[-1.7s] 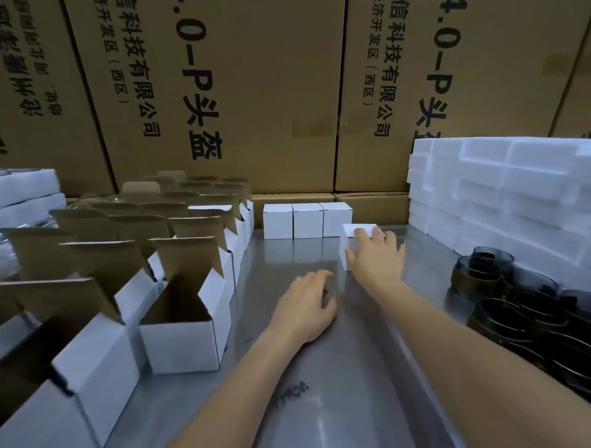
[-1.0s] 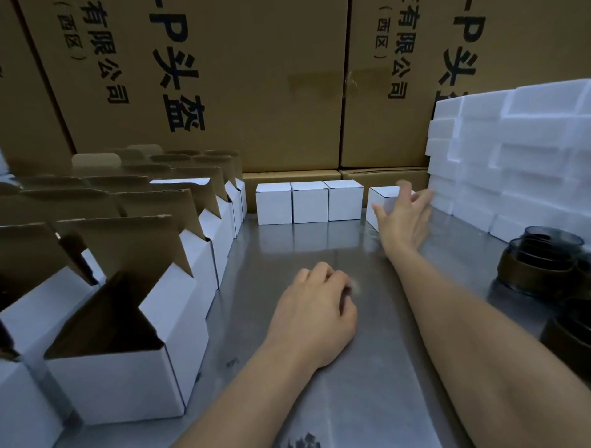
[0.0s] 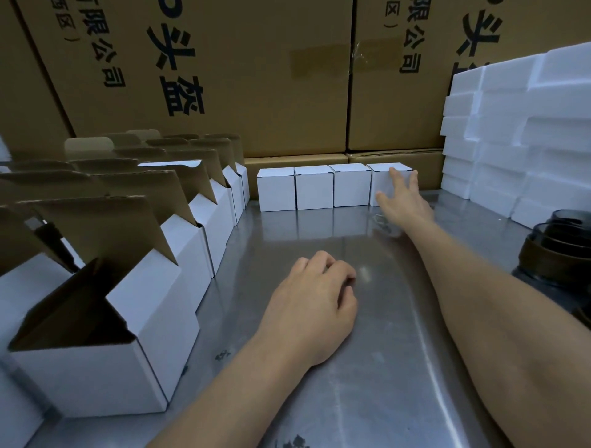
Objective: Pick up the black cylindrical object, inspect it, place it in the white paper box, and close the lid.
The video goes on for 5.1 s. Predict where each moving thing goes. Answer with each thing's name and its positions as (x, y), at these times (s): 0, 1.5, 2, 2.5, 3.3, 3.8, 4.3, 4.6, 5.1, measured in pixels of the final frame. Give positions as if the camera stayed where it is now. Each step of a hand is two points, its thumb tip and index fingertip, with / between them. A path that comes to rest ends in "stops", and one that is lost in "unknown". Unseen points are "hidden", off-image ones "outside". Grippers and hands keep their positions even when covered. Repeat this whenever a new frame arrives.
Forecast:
black glass cylinder with brown band: (557, 259) (558, 257) (333, 335) (347, 345) (339, 345) (368, 350) (390, 323) (375, 366) (376, 367)
left hand: (351, 274)/(358, 265) (331, 355)/(333, 354) (322, 399)/(294, 363) (339, 411)/(310, 332) (346, 405)/(307, 289) outside/(328, 287) (410, 445)/(332, 280) (387, 424)/(340, 279) (385, 411)/(309, 273)
right hand: (383, 191)/(394, 168) (495, 250)/(502, 223) (317, 315)/(344, 259) (325, 384)/(357, 299) (318, 390)/(347, 298) (403, 278)/(337, 314) (418, 300)/(352, 299) (341, 368)/(342, 308) (356, 367)/(326, 328)

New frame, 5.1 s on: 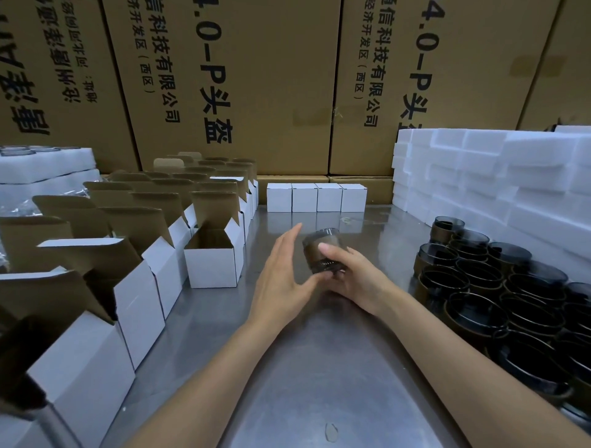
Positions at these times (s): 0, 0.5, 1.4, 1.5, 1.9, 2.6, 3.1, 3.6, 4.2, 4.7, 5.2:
black glass cylinder with brown band: (323, 250) (320, 246) (318, 255) (318, 257) (324, 274) (317, 277) (324, 285) (324, 285) (324, 285) (325, 275) (321, 239)
white paper box: (214, 254) (214, 254) (214, 254) (214, 254) (214, 254) (217, 239) (294, 243) (290, 260) (296, 260) (292, 260) (317, 273)
left hand: (327, 271)/(303, 224) (320, 270)/(307, 235) (315, 275)/(312, 238) (313, 274)/(314, 238) (320, 294)/(331, 249) (249, 265)/(215, 226) (285, 257)/(290, 212) (280, 231)/(267, 227) (281, 239)/(261, 215) (304, 269)/(258, 226) (327, 289)/(285, 228)
right hand: (316, 246)/(308, 248) (337, 230)/(307, 254) (300, 262)/(324, 235) (300, 265)/(322, 234) (303, 280)/(310, 255) (303, 269)/(312, 244) (318, 248)/(326, 233) (304, 257)/(306, 231) (324, 247)/(330, 242) (319, 256)/(330, 270) (312, 243)/(323, 252)

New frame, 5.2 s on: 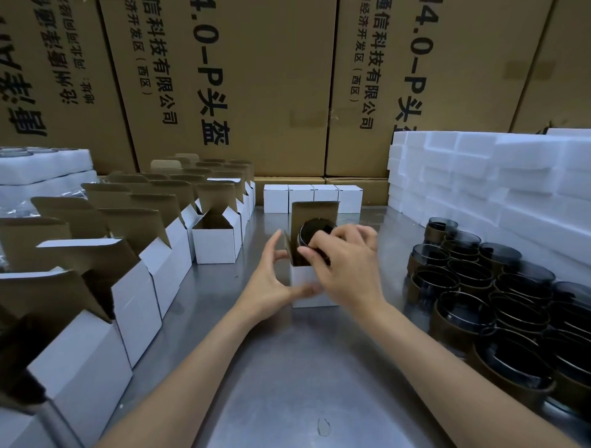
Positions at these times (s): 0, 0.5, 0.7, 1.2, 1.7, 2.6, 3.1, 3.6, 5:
black glass cylinder with brown band: (316, 240) (316, 259) (316, 259) (316, 259) (316, 259) hidden hidden hidden hidden
white paper box: (312, 273) (317, 273) (317, 272) (315, 275) (314, 275) (313, 278) (312, 278) (307, 268) (371, 199)
left hand: (322, 289)/(280, 229) (273, 225)/(268, 229) (286, 239)/(287, 238) (298, 248)/(302, 232) (300, 248)/(297, 232) (316, 249)/(312, 242) (307, 248)/(315, 239) (286, 237)/(297, 229) (319, 218)/(327, 229)
right hand: (307, 243)/(318, 252) (358, 216)/(338, 208) (341, 236)/(330, 228) (334, 240)/(316, 236) (323, 255)/(322, 231) (329, 240)/(320, 246) (328, 258)/(319, 245) (304, 264)/(309, 253) (377, 205)/(379, 197)

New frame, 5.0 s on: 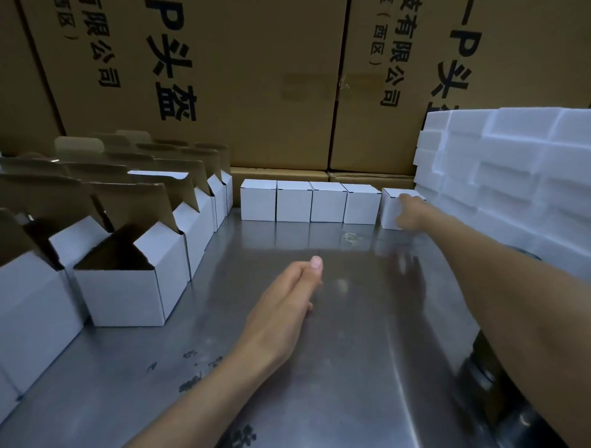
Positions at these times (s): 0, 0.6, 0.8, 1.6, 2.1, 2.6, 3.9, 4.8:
black glass cylinder with brown band: hidden hidden hidden (470, 281) (272, 359) outside outside hidden
left hand: (316, 257)/(331, 270) (315, 261)/(330, 268) (315, 259)/(331, 270) (301, 286)/(313, 298) (261, 350)/(250, 310) outside/(274, 391) outside/(311, 380) outside/(307, 357)
right hand: (403, 217)/(404, 203) (392, 210)/(391, 207) (400, 218)/(401, 213) (460, 253)/(466, 242) (261, 336)/(283, 300) outside/(300, 341) (390, 335)/(302, 398) outside/(263, 398)

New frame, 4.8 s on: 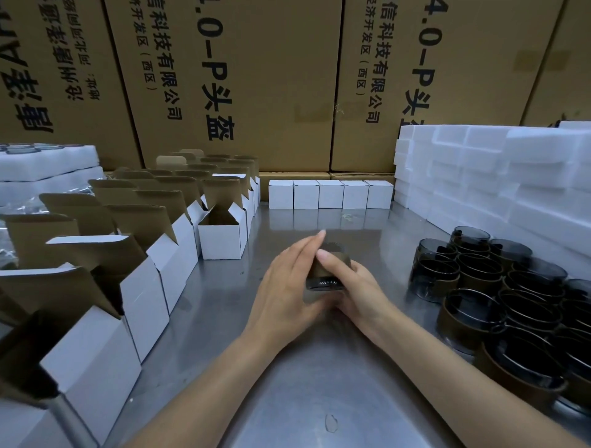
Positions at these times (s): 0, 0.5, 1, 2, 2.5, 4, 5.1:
black glass cylinder with brown band: (327, 268) (332, 265) (323, 255) (327, 254) (321, 261) (317, 292) (317, 292)
white paper box: (223, 230) (223, 230) (223, 230) (223, 230) (223, 230) (226, 222) (314, 259)
left hand: (338, 290)/(324, 233) (340, 289)/(312, 227) (333, 276)/(308, 234) (333, 283)/(307, 229) (329, 282)/(309, 240) (253, 235)/(233, 212) (318, 241)/(295, 233)
right hand: (318, 255)/(306, 259) (319, 262)/(309, 257) (333, 250)/(305, 261) (317, 261)/(317, 253) (320, 259)/(335, 241) (321, 259)/(326, 251) (336, 246)/(337, 239)

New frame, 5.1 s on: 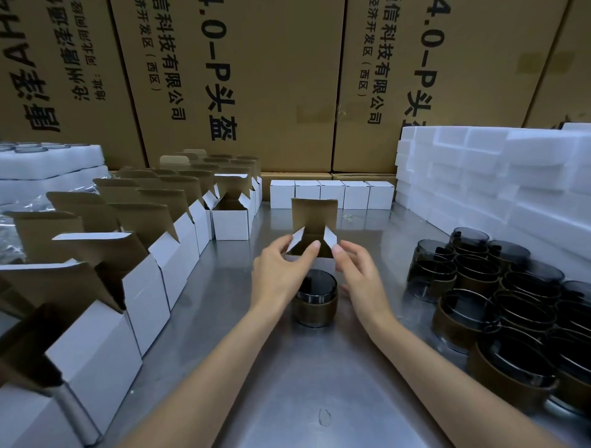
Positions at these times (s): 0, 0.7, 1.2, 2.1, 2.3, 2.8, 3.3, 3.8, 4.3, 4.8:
black glass cylinder with brown band: (315, 298) (315, 298) (316, 305) (342, 235) (337, 256) (339, 264) (339, 264) (339, 264) hidden hidden
white paper box: (313, 259) (322, 264) (317, 258) (337, 281) (336, 281) (340, 279) (339, 281) (338, 281) (336, 283) (335, 285)
left hand: (316, 241)/(294, 233) (292, 245)/(299, 232) (315, 262)/(293, 228) (335, 282)/(324, 248) (335, 284)/(312, 240) (294, 231)/(313, 234) (327, 253)/(309, 238) (327, 255)/(325, 236) (320, 256)/(331, 250) (338, 261)/(332, 247)
right hand: (334, 246)/(336, 239) (354, 245)/(348, 249) (294, 302)/(319, 302) (346, 240)/(343, 244) (339, 258)/(340, 262) (389, 241)/(371, 234) (360, 245)/(344, 233) (349, 264)/(347, 230) (364, 247)/(345, 252) (353, 246)/(348, 251)

